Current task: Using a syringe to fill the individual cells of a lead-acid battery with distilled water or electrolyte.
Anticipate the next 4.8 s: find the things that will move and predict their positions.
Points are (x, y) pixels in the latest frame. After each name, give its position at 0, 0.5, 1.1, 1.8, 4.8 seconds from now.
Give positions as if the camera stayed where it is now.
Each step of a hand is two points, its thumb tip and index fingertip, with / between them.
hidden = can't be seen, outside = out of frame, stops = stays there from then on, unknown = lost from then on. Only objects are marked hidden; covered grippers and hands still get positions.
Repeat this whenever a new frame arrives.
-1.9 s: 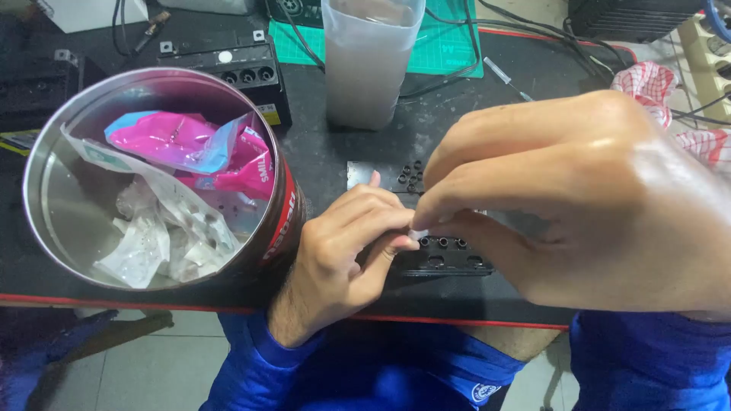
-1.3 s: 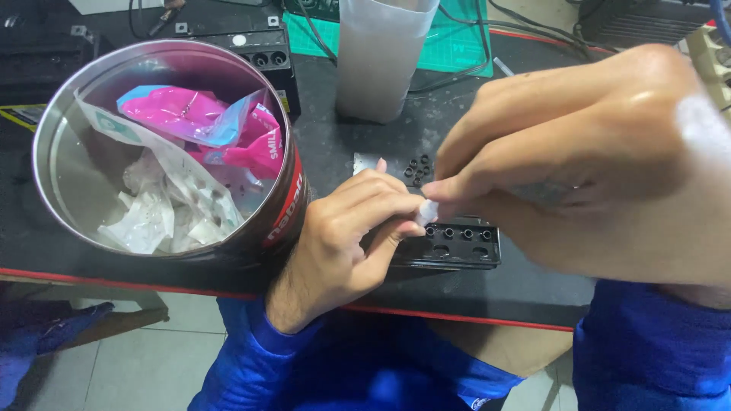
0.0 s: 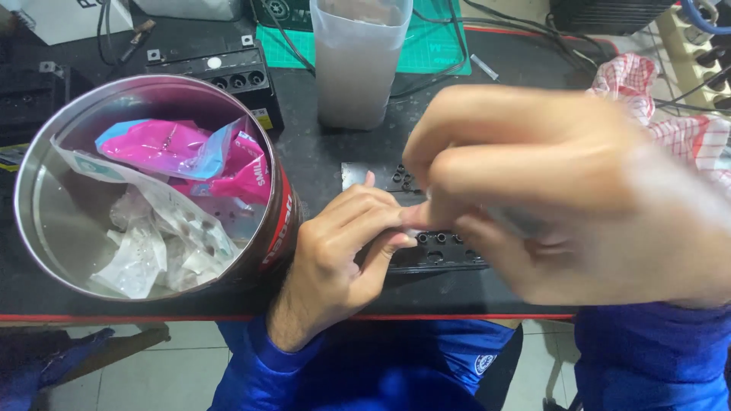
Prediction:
clear plastic syringe with white plunger: (422, 219) (434, 211) (415, 224) (464, 228) (442, 227)
left hand: (407, 230)/(404, 229) (412, 230)/(411, 224) (414, 233)/(417, 219) (457, 230)/(460, 220) (434, 227)/(441, 218)
right hand: (450, 196)/(446, 220) (450, 190)/(455, 230) (422, 201)/(462, 232) (469, 218)/(491, 239) (447, 214)/(476, 233)

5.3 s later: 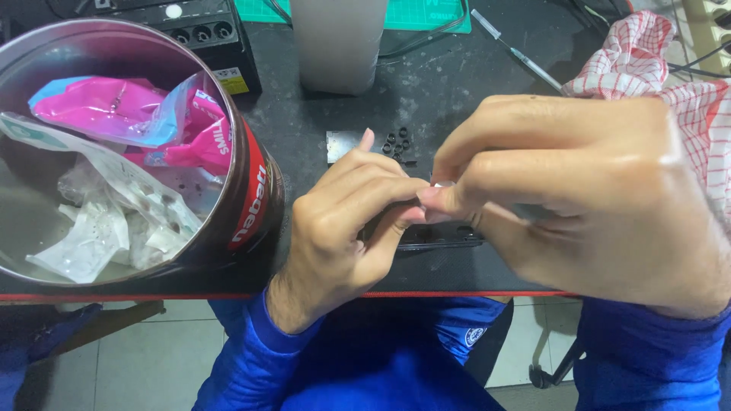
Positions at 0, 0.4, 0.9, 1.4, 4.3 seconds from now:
clear plastic syringe with white plunger: (436, 188) (440, 198) (436, 199) (435, 204) (436, 194)
right hand: (452, 173)/(478, 214) (464, 184)/(474, 219) (467, 206)/(481, 225) (430, 195)/(462, 200) outside/(695, 26)

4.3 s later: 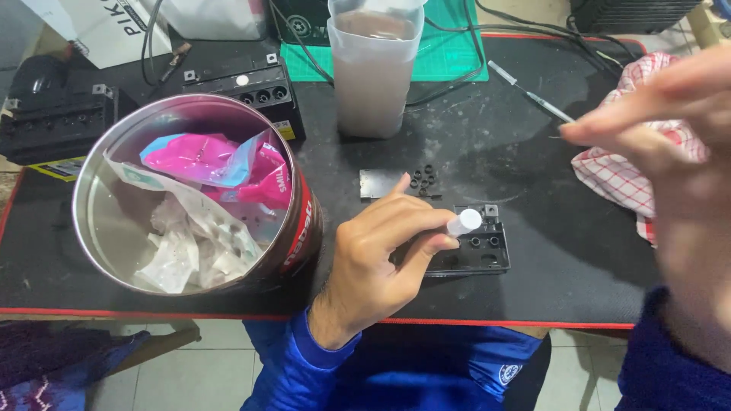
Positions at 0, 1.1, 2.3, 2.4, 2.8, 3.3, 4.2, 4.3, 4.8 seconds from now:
clear plastic syringe with white plunger: (461, 224) (463, 223) (463, 223) (470, 220) (475, 217) (470, 218) (525, 217) (550, 214) (522, 223)
left hand: (453, 234)/(450, 226) (454, 235)/(455, 224) (457, 233)/(455, 224) (456, 233)/(454, 224) (459, 235)/(454, 224) (456, 233)/(455, 221) (423, 247)/(434, 191) (428, 247)/(437, 193) (469, 240)/(469, 208)
right hand: outside/(668, 87) (457, 212)/(482, 207) (536, 196)/(477, 223) (533, 180)/(493, 211) (506, 190)/(532, 149) (485, 215)/(492, 202) (542, 220)/(535, 189) (556, 223)/(564, 189) (520, 219)/(511, 202)

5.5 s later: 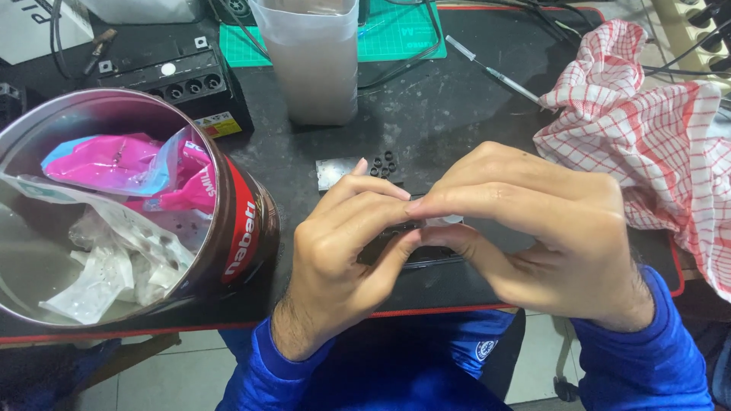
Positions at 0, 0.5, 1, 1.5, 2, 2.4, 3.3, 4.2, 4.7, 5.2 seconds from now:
right hand: (418, 229)/(412, 210) (418, 230)/(417, 209) (420, 229)/(415, 210) (434, 217)/(417, 213) (447, 215)/(418, 215) (456, 218)/(423, 221) (432, 218)/(413, 212) (469, 184)/(439, 215) (469, 182)/(447, 220) (487, 197)/(471, 213)

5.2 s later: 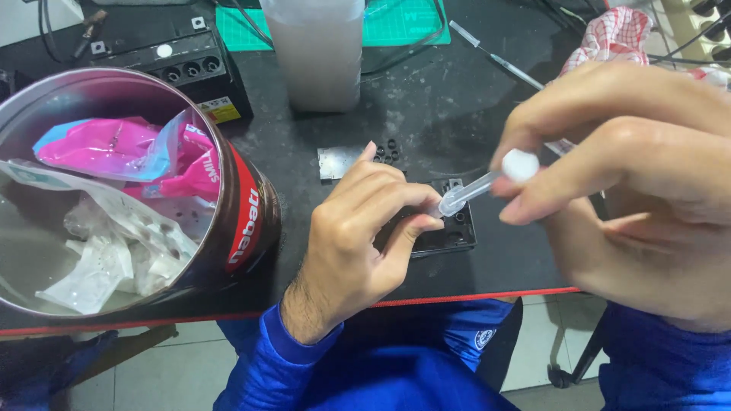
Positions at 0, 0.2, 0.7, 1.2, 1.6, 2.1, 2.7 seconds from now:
left hand: (439, 212)/(432, 207) (439, 211)/(430, 207) (438, 211)/(431, 207) (436, 215)/(442, 193) (444, 213)/(441, 199) stops
right hand: (506, 180)/(489, 196) (499, 181)/(488, 186) (495, 174)/(491, 152) (461, 182)/(471, 159) (459, 184)/(464, 170) (477, 163)/(484, 181) (498, 163)/(498, 181)

